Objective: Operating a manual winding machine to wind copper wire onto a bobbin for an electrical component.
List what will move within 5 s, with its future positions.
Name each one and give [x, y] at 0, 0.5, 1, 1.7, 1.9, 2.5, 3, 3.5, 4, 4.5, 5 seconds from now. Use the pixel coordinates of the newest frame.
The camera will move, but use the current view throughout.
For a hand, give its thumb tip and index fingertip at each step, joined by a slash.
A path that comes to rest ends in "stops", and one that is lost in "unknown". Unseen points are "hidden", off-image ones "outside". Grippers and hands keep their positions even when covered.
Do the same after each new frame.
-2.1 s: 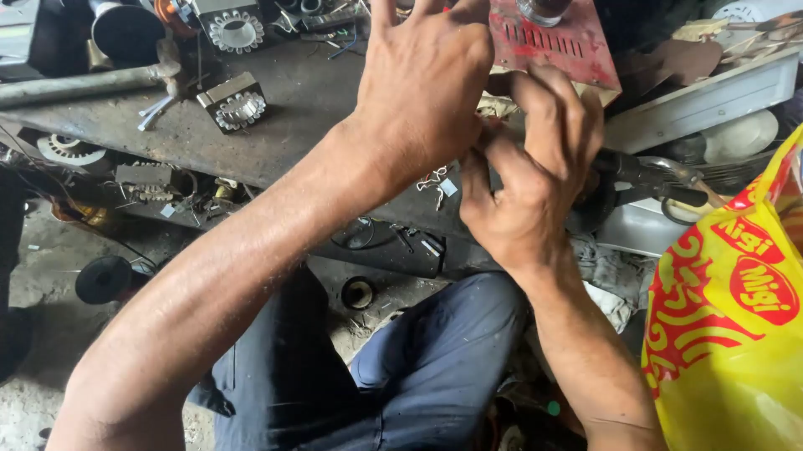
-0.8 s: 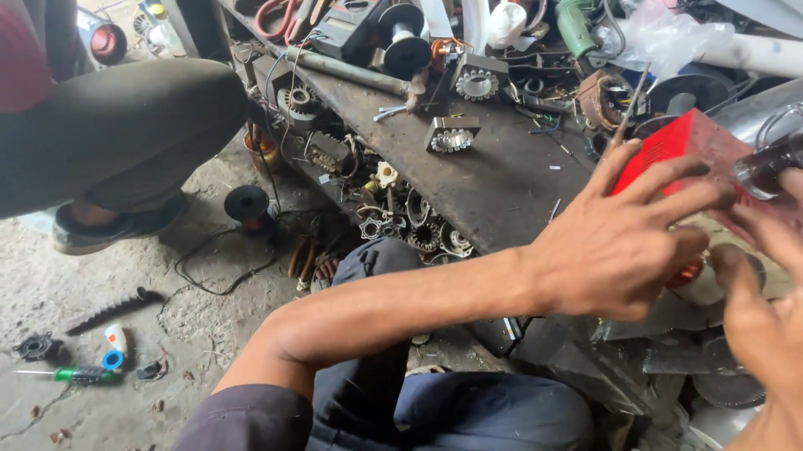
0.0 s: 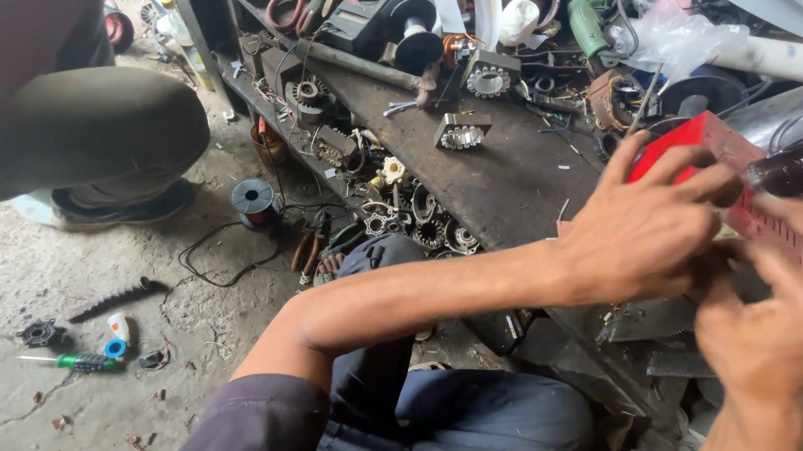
copper wire coil: [681, 273] [669, 272] [681, 255] [699, 255] [687, 258] [679, 258] hidden hidden hidden [708, 273] hidden
small slotted metal disc: hidden [652, 245] [652, 234] [664, 230] [670, 224] [668, 221] hidden hidden hidden hidden hidden
left hand: [684, 268]/[693, 242] [647, 299]/[732, 191] [591, 288]/[686, 192] [643, 272]/[648, 236] [660, 267]/[650, 246] [640, 249]/[655, 242] [682, 262]/[688, 251] [705, 258]/[702, 246] [674, 253]/[660, 255] [669, 253]/[673, 249] [702, 251]/[680, 250]
right hand: [716, 257]/[711, 244] [686, 246]/[687, 246] [738, 231]/[739, 248] [657, 247]/[661, 254] [673, 241]/[666, 250] [670, 241]/[669, 253] [709, 261]/[708, 255] [697, 247]/[702, 200] [685, 249]/[691, 250] [717, 260]/[703, 269] [657, 274]/[666, 283]

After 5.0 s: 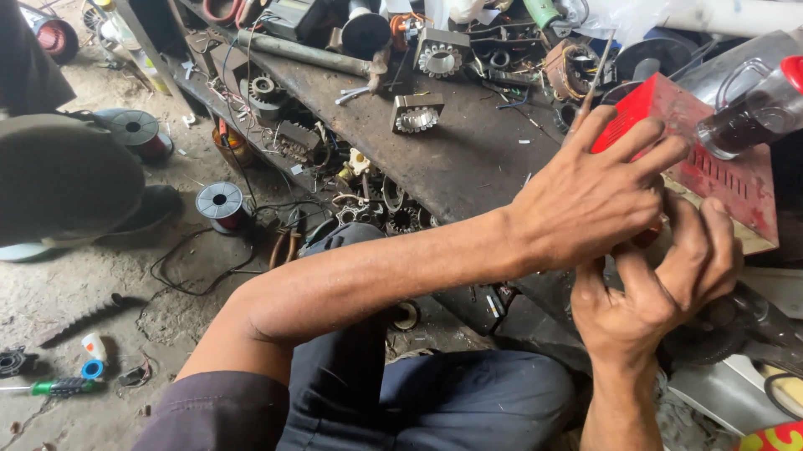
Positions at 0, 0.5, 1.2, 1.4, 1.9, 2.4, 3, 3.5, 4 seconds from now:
copper wire coil: hidden hidden hidden [641, 237] hidden hidden [628, 234] [625, 233] [622, 232]
left hand: [644, 210]/[624, 212] [613, 235]/[619, 213] [634, 225]/[616, 220] [614, 235]/[632, 216] [599, 231]/[602, 226] [633, 244]/[661, 146] [581, 263]/[629, 155] [567, 247]/[611, 168] [584, 217]/[600, 199]
right hand: [597, 238]/[611, 246] [636, 214]/[632, 196] [602, 232]/[627, 249] [649, 230]/[665, 205] [633, 196]/[643, 218] [604, 239]/[649, 190] [596, 224]/[609, 208] [620, 203]/[625, 213] [641, 190]/[648, 191]

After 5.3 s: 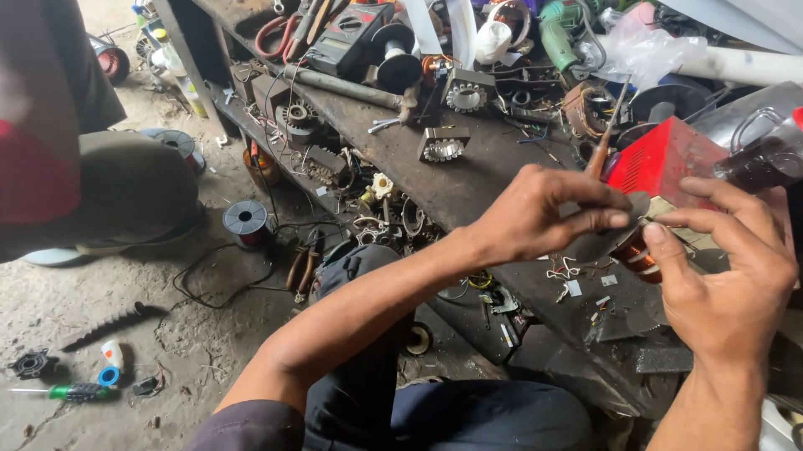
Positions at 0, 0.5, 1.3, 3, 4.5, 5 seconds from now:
copper wire coil: [640, 256] [642, 257] [642, 244] [688, 261] [645, 250] [645, 250]
white tube bobbin: hidden hidden hidden [744, 284] [673, 273] [673, 273]
large metal disc on threaded spindle: hidden hidden hidden outside [687, 292] [677, 294]
winding machine hand crank: hidden hidden outside outside outside [785, 379]
left hand: [622, 225]/[629, 208] [617, 220]/[630, 194] [597, 286]/[606, 264] [693, 257]/[715, 210] [621, 210]/[610, 214] [619, 206]/[608, 217]
right hand: [654, 217]/[662, 220] [661, 226]/[683, 211] [661, 247]/[670, 252] outside outside outside/[801, 381]

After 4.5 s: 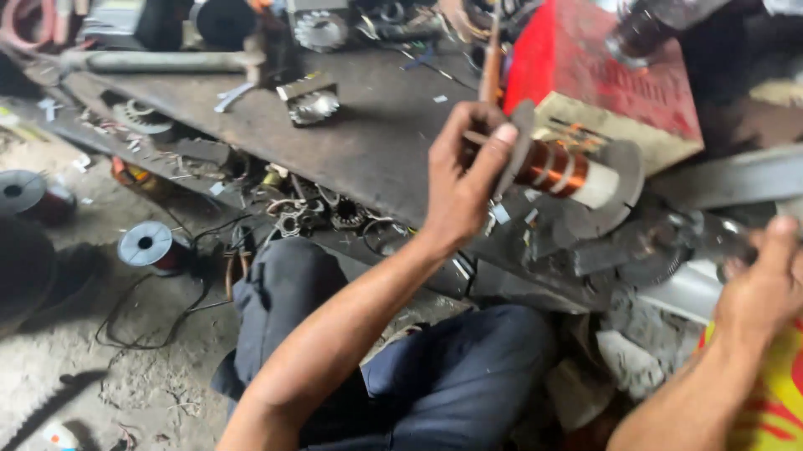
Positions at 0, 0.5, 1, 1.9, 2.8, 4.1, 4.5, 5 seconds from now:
copper wire coil: [551, 169] [551, 169] [551, 169] [551, 169] [551, 169] [506, 153] [365, 285] [370, 386]
white tube bobbin: [587, 183] [587, 183] [587, 183] [587, 183] [587, 183] [546, 164] [401, 273] [397, 356]
small slotted metal disc: [513, 150] [502, 136] [429, 191] stops
dark metal clamping nut: hidden [490, 139] [474, 141] [475, 134] [424, 161] hidden hidden hidden
winding machine hand crank: [740, 244] [709, 234] [739, 238] [739, 238] [739, 238] [739, 238] [739, 238] hidden
left hand: [508, 131]/[501, 138] [507, 126]/[501, 141] [456, 112]/[474, 178] [434, 115]/[476, 127] [442, 168]/[431, 166] [493, 179]/[492, 120] [367, 323]/[338, 268] [393, 345]/[399, 365]
right hand: [789, 224]/[749, 239] [729, 182]/[722, 233] [657, 278]/[644, 308] [657, 282]/[642, 307] [657, 282]/[643, 303] [565, 317]/[578, 311] [428, 278]/[416, 263] [409, 375]/[407, 365]

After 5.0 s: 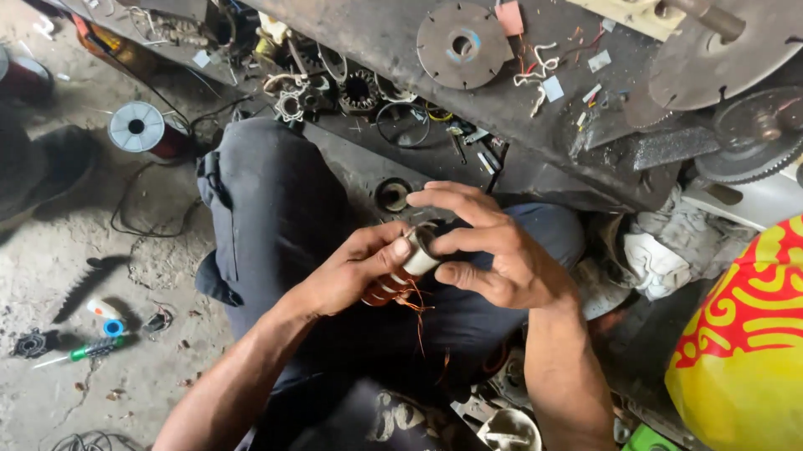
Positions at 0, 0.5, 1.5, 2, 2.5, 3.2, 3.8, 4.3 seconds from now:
copper wire coil: [386, 286] [389, 264] [396, 293] [390, 307] [390, 325] stops
white tube bobbin: [417, 254] [410, 257] [417, 283] [418, 295] [425, 299] [438, 287] [447, 281] [451, 286]
stepped white plastic pipe: hidden hidden [497, 232] [511, 245] [530, 249] [552, 229] [580, 223] [588, 229]
left hand: [413, 243]/[419, 264] [430, 306]/[414, 267] [440, 305]/[436, 300] [435, 318]/[430, 319] [405, 288]/[431, 296] [422, 289]/[431, 309] [412, 285]/[423, 301] [422, 293]/[408, 313]
right hand: [432, 277]/[429, 265] [421, 275]/[425, 284] [539, 207]/[496, 230] [557, 202]/[518, 232] [568, 207]/[537, 236] [600, 184]/[563, 215] [635, 183]/[589, 214] [642, 194]/[594, 220]

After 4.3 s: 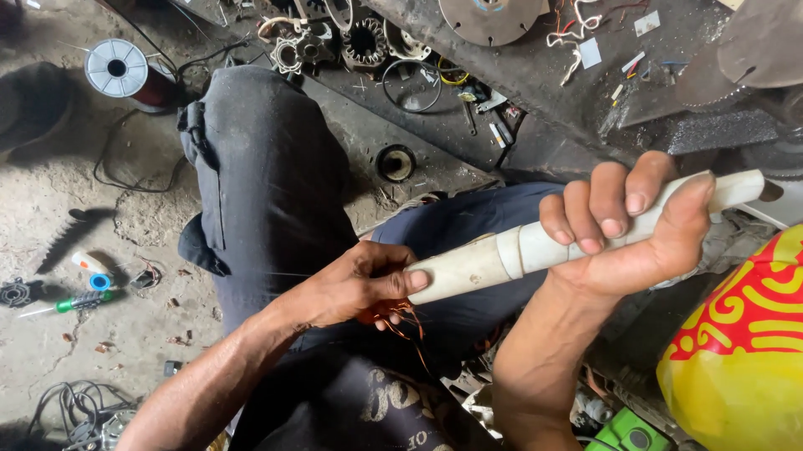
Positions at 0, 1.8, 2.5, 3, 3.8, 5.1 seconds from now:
copper wire coil: [384, 309] hidden hidden hidden outside outside
white tube bobbin: [457, 269] [528, 249] [495, 183] outside outside outside
small slotted metal disc: [491, 11] [491, 11] [491, 11] [491, 11] outside outside
stepped white plastic pipe: [627, 223] [715, 284] hidden hidden hidden hidden
right hand: [703, 187]/[635, 213] outside/[758, 281] [599, 255]/[569, 89] [526, 214]/[546, 156] [517, 221]/[532, 191] [503, 215]/[507, 202]

